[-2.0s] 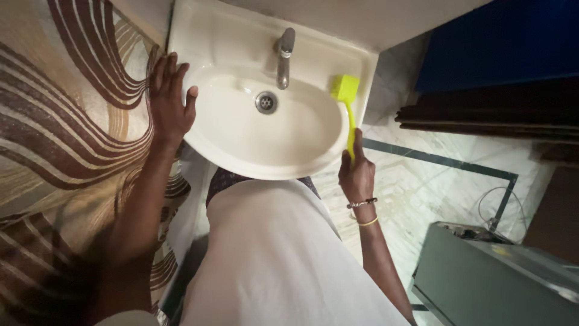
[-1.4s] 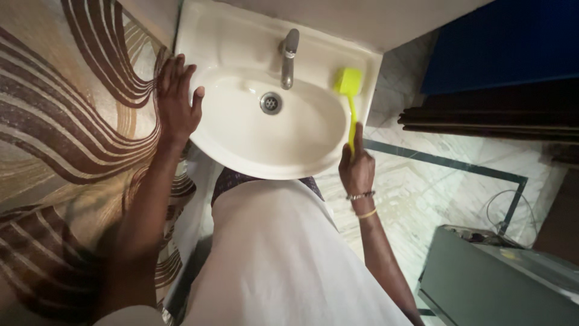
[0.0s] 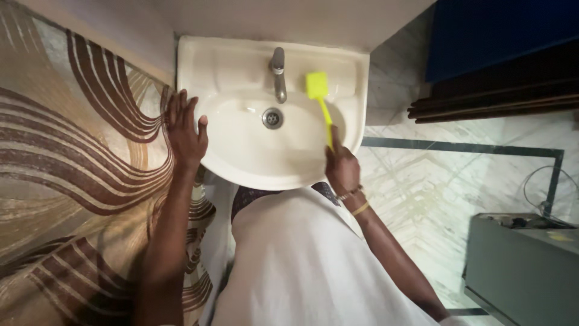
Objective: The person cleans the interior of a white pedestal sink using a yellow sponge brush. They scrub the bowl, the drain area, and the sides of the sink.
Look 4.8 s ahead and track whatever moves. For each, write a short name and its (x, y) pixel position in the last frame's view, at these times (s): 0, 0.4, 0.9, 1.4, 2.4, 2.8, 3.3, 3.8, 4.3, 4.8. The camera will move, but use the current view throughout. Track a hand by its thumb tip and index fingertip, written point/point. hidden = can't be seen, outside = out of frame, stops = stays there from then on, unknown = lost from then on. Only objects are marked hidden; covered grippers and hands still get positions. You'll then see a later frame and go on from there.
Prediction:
yellow scrub brush: (325, 109) (351, 100) (348, 104) (331, 96) (307, 149) (284, 135) (287, 135) (286, 144) (281, 147) (278, 156)
left hand: (204, 115)/(195, 98) (203, 113)/(195, 97) (204, 114)/(195, 97) (202, 113)/(195, 97) (205, 114)/(196, 98) (205, 114)/(196, 98) (201, 112)/(193, 96) (196, 120)/(191, 98) (187, 107)/(185, 94) (201, 116)/(186, 89)
right hand: (326, 150)/(335, 124) (349, 135)/(364, 110) (345, 140)/(359, 116) (329, 134)/(342, 109) (323, 177)/(321, 150) (297, 157)/(293, 134) (302, 159)/(295, 136) (305, 165)/(297, 145) (291, 161)/(286, 153) (297, 176)/(291, 156)

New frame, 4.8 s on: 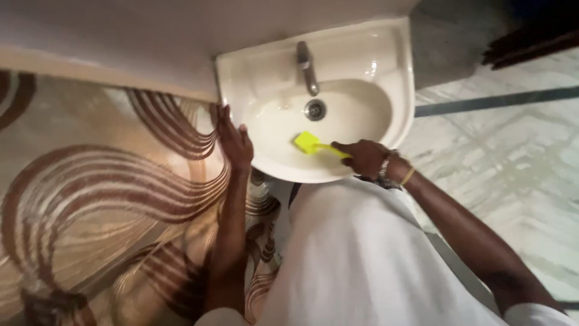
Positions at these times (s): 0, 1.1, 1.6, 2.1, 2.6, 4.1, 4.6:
yellow scrub brush: (322, 147) (290, 120) (263, 105) (259, 96) (254, 88) (341, 119) (338, 114)
left hand: (241, 127)/(225, 105) (240, 123)/(218, 106) (239, 124)/(212, 106) (241, 126)/(213, 108) (246, 127)/(221, 111) (244, 123)/(221, 106) (244, 123)/(223, 105)
right hand: (345, 163)/(336, 144) (316, 141)/(304, 118) (295, 131)/(277, 109) (290, 121)/(273, 97) (284, 113)/(270, 88) (357, 145)/(349, 122) (354, 136)/(346, 115)

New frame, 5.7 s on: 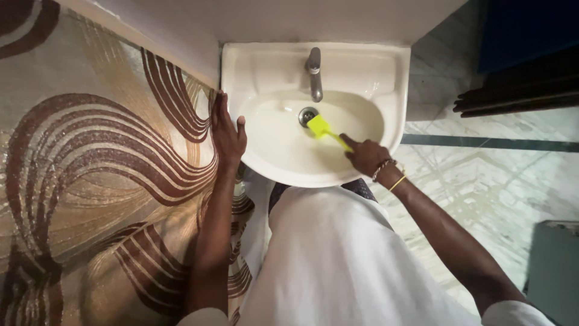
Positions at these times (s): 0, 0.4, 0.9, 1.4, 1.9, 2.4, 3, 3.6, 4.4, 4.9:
yellow scrub brush: (332, 135) (328, 137) (327, 124) (324, 125) (303, 140) (322, 156) (301, 164) (290, 158) (306, 166) (291, 153)
right hand: (346, 153)/(342, 132) (343, 156)/(338, 135) (343, 146)/(336, 126) (340, 145)/(336, 124) (318, 160)/(313, 138) (348, 170)/(337, 151) (323, 183)/(304, 161) (315, 176)/(299, 153) (332, 182)/(313, 159) (318, 170)/(303, 148)

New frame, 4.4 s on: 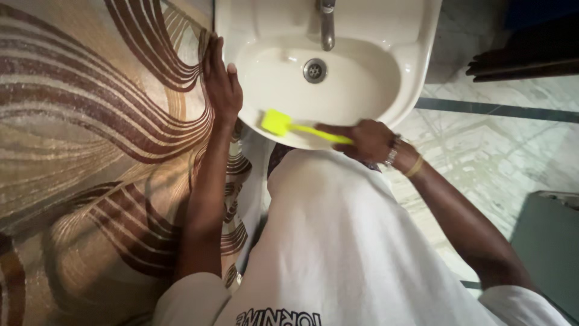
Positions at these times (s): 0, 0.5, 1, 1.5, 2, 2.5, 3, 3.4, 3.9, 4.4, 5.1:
yellow scrub brush: (306, 129) (290, 114) (337, 131) (409, 120) (407, 135) (415, 128) (431, 49) (429, 75) (416, 66) (431, 63) (380, 41)
left hand: (231, 64)/(220, 37) (231, 64)/(219, 35) (229, 62)/(218, 36) (236, 58)/(226, 34) (238, 58)/(227, 34) (236, 58)/(225, 33) (237, 57)/(225, 33) (238, 58)/(226, 34) (238, 57)/(226, 34) (240, 62)/(228, 41) (241, 66)/(228, 47)
right hand: (333, 148)/(315, 122) (318, 135)/(303, 109) (362, 153)/(352, 127) (422, 151)/(426, 125) (415, 173)/(418, 146) (425, 161)/(436, 136) (428, 83)/(445, 57) (425, 115)/(443, 90) (414, 101)/(430, 74) (425, 98)/(445, 72) (383, 84)/(400, 64)

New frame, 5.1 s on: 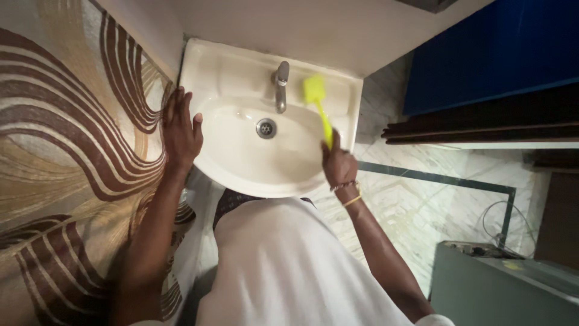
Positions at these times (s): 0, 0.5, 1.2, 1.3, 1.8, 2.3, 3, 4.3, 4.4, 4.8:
yellow scrub brush: (321, 110) (307, 106) (340, 117) (337, 114) (295, 149) (253, 112) (219, 103) (235, 157) (246, 163) (222, 167)
left hand: (199, 112)/(189, 94) (200, 111)/(188, 92) (198, 110)/(187, 90) (199, 109)/(189, 89) (198, 109)/(188, 90) (191, 108)/(181, 87) (188, 106)/(172, 82) (177, 108)/(170, 80) (179, 107)/(169, 80) (184, 109)/(174, 82)
right hand: (323, 144)/(336, 130) (310, 138)/(321, 135) (340, 147)/(352, 144) (336, 143)/(348, 142) (303, 174)/(314, 172) (254, 129)/(257, 131) (228, 121)/(228, 130) (244, 163)/(241, 179) (251, 167)/(248, 182) (226, 164)/(221, 181)

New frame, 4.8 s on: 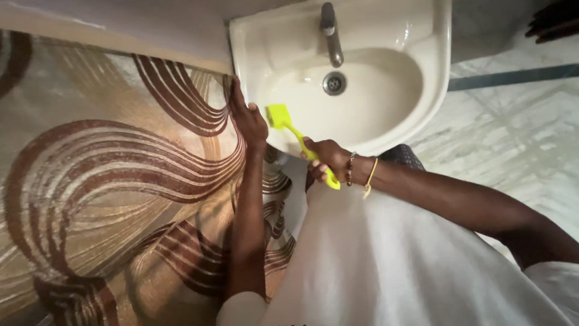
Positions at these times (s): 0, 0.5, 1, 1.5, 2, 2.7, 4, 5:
yellow scrub brush: (301, 140) (309, 136) (324, 135) (333, 134) (357, 126) (344, 109) (424, 94) (386, 69)
left hand: (249, 99)/(234, 76) (249, 101)/(238, 79) (253, 99)/(240, 78) (251, 98)/(237, 77) (253, 99)/(242, 78) (255, 99)/(246, 79) (261, 100)/(246, 87) (260, 98)/(247, 83)
right hand: (305, 136)/(305, 154) (315, 135)/(315, 153) (328, 134)/(329, 151) (336, 132)/(340, 151) (363, 126)/(370, 144) (349, 111)/(355, 129) (435, 94)/(460, 100) (406, 78)/(429, 67)

